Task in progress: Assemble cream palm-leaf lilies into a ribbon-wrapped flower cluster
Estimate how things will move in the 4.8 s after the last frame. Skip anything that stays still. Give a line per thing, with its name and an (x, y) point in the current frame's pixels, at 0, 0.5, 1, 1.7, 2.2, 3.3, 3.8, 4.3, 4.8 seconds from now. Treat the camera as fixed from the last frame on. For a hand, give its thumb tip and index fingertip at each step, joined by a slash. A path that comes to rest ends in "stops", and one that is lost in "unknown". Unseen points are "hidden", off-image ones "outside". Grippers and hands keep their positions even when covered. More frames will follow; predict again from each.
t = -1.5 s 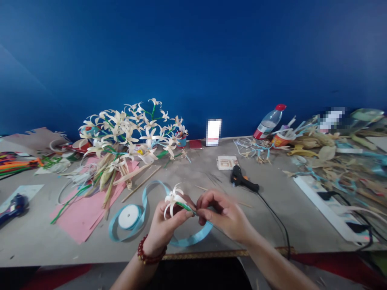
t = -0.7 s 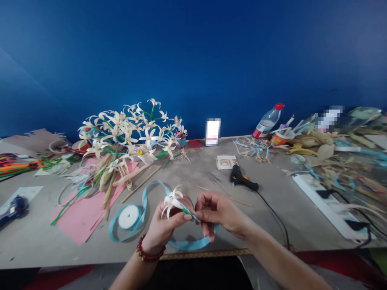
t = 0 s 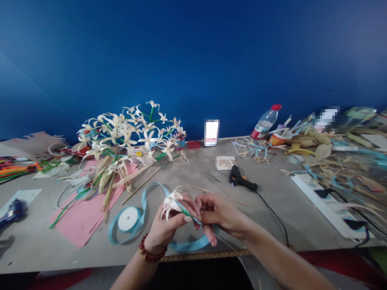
cream lily with green stem: (174, 202) (174, 201) (172, 185) (173, 182) (172, 185) (172, 193) (174, 198) (176, 192) (183, 187)
light blue satin ribbon: (193, 245) (193, 244) (193, 228) (190, 229) (190, 231) (199, 234) (198, 233) (198, 236) (200, 236)
left hand: (189, 216)/(195, 219) (192, 214)/(197, 216) (187, 198)/(185, 198) (189, 193)/(186, 192) (189, 194)/(186, 194) (192, 199)/(194, 198) (193, 204)/(196, 203) (193, 207)/(195, 209) (194, 203)/(199, 196)
right hand: (194, 218)/(198, 217) (195, 218)/(197, 218) (208, 223)/(201, 212) (204, 200)/(197, 197) (204, 209)/(195, 210) (206, 204)/(204, 208) (200, 204)/(209, 205) (199, 212)/(204, 207) (203, 205)/(205, 204)

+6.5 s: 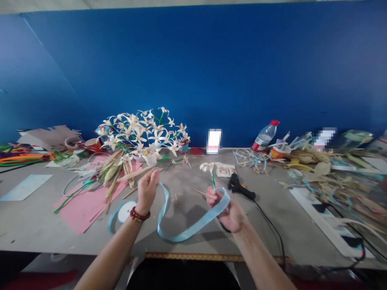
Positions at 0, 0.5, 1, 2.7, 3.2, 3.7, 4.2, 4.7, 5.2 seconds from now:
cream lily with green stem: (210, 169) (212, 166) (222, 167) (233, 158) (218, 167) (206, 175) (205, 175) (205, 174) (202, 170)
light blue satin ribbon: (198, 226) (194, 227) (198, 221) (208, 213) (203, 221) (202, 227) (202, 228) (203, 228) (200, 224)
left hand: (157, 172)/(157, 184) (202, 201)/(203, 193) (185, 185)/(187, 191) unknown
right hand: (217, 190)/(219, 191) (212, 187)/(213, 188) (220, 188)/(223, 192) (233, 178)/(238, 182) (223, 187)/(227, 191) (214, 193)/(221, 196) (214, 194)/(220, 198) (216, 193)/(222, 195) (211, 189)/(217, 192)

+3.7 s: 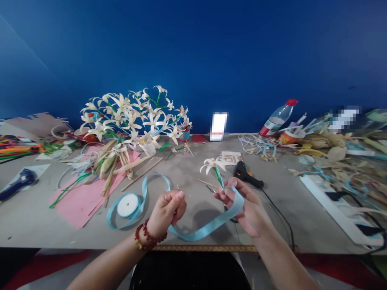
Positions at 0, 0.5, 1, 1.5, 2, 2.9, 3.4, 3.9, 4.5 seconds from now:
cream lily with green stem: (213, 167) (213, 166) (213, 166) (209, 161) (206, 167) (204, 169) (209, 168) (198, 172) (178, 193)
light blue satin ribbon: (210, 226) (212, 228) (212, 228) (208, 223) (208, 232) (204, 233) (208, 232) (207, 233) (207, 240)
left hand: (183, 191)/(178, 211) (187, 186)/(180, 204) (157, 215)/(142, 236) unknown
right hand: (225, 188)/(232, 190) (225, 189)/(231, 193) (227, 188)/(234, 190) (220, 183)/(227, 186) (222, 190)/(226, 192) (218, 192)/(225, 194) (223, 190)/(229, 193) (216, 194)/(221, 197) (212, 220)/(206, 222)

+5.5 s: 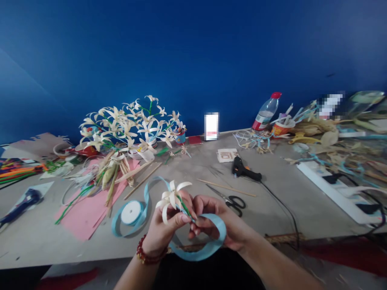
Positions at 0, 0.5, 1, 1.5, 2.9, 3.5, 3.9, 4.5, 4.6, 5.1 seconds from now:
cream lily with green stem: (174, 197) (172, 189) (171, 195) (169, 189) (177, 176) (170, 180) (167, 182) (154, 178) stops
light blue satin ribbon: (209, 250) (207, 237) (205, 240) (205, 234) (202, 235) (196, 232) (191, 232) (169, 229) (168, 228) (165, 216)
left hand: (188, 215)/(191, 215) (190, 206)/(187, 204) (187, 208)/(190, 207) (189, 206)/(188, 205) (187, 203)/(186, 204) (184, 199)/(183, 203) (183, 198)/(183, 200) (171, 196)/(174, 199) (170, 198)/(174, 200) (167, 196)/(170, 198)
right hand: (198, 222)/(201, 216) (192, 214)/(202, 214) (196, 217)/(203, 210) (191, 215)/(201, 211) (187, 205)/(193, 207) (184, 206)/(190, 206) (194, 211)/(190, 211) (203, 226)/(199, 233) (204, 194)/(202, 199) (188, 157)/(189, 153)

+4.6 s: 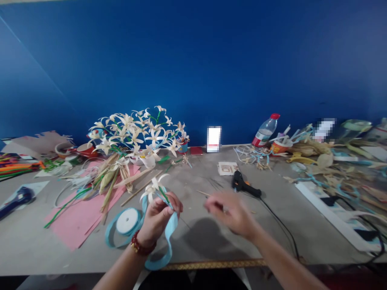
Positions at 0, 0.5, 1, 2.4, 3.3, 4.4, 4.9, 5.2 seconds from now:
cream lily with green stem: (155, 188) (156, 185) (154, 186) (165, 191) (163, 192) (163, 192) (160, 194) (158, 201)
cream lily with thin bare stem: (185, 160) (185, 160) (183, 159) (186, 198) (184, 203) (179, 200) (174, 203) (175, 210)
light blue satin ribbon: (169, 240) (166, 226) (163, 226) (172, 240) (170, 240) (169, 239) (170, 240) (174, 242)
left hand: (174, 208)/(176, 210) (169, 205)/(172, 208) (164, 207)/(169, 210) (180, 216)/(180, 213) (179, 217)/(177, 213) stops
right hand: (207, 206)/(204, 212) (190, 167)/(191, 163) (188, 165)/(189, 161) (184, 212)/(189, 212) (182, 216)/(187, 215) (177, 217)/(184, 215) (183, 217)/(188, 217) (185, 226)/(186, 227)

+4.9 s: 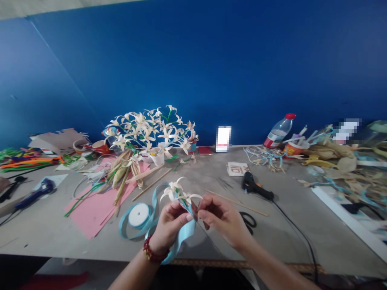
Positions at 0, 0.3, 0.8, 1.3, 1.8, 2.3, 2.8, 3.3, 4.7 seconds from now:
cream lily with green stem: (173, 190) (171, 197) (173, 198) (175, 194) (176, 195) (176, 195) (174, 196) (175, 194) (179, 192)
cream lily with thin bare stem: (189, 199) (189, 206) (189, 209) (189, 208) (191, 208) (192, 207) (191, 205) (191, 202) (193, 199)
light blue satin ribbon: (183, 234) (187, 236) (189, 239) (187, 240) (185, 239) (157, 227) (157, 226) (156, 226) (187, 237)
left hand: (192, 214)/(193, 211) (193, 215)/(188, 213) (197, 219)/(192, 219) (197, 217)/(195, 215) (202, 216)/(199, 214) (200, 213)/(200, 216) (199, 211)/(200, 212) (198, 211)/(198, 214) (201, 208)/(202, 212)
right hand: (196, 213)/(201, 214) (198, 222)/(199, 224) (198, 223)/(204, 230) (200, 219)/(204, 226) (201, 217)/(205, 224) (202, 216)/(205, 223) (200, 216)/(204, 223) (199, 215)/(204, 222) (203, 212)/(206, 217)

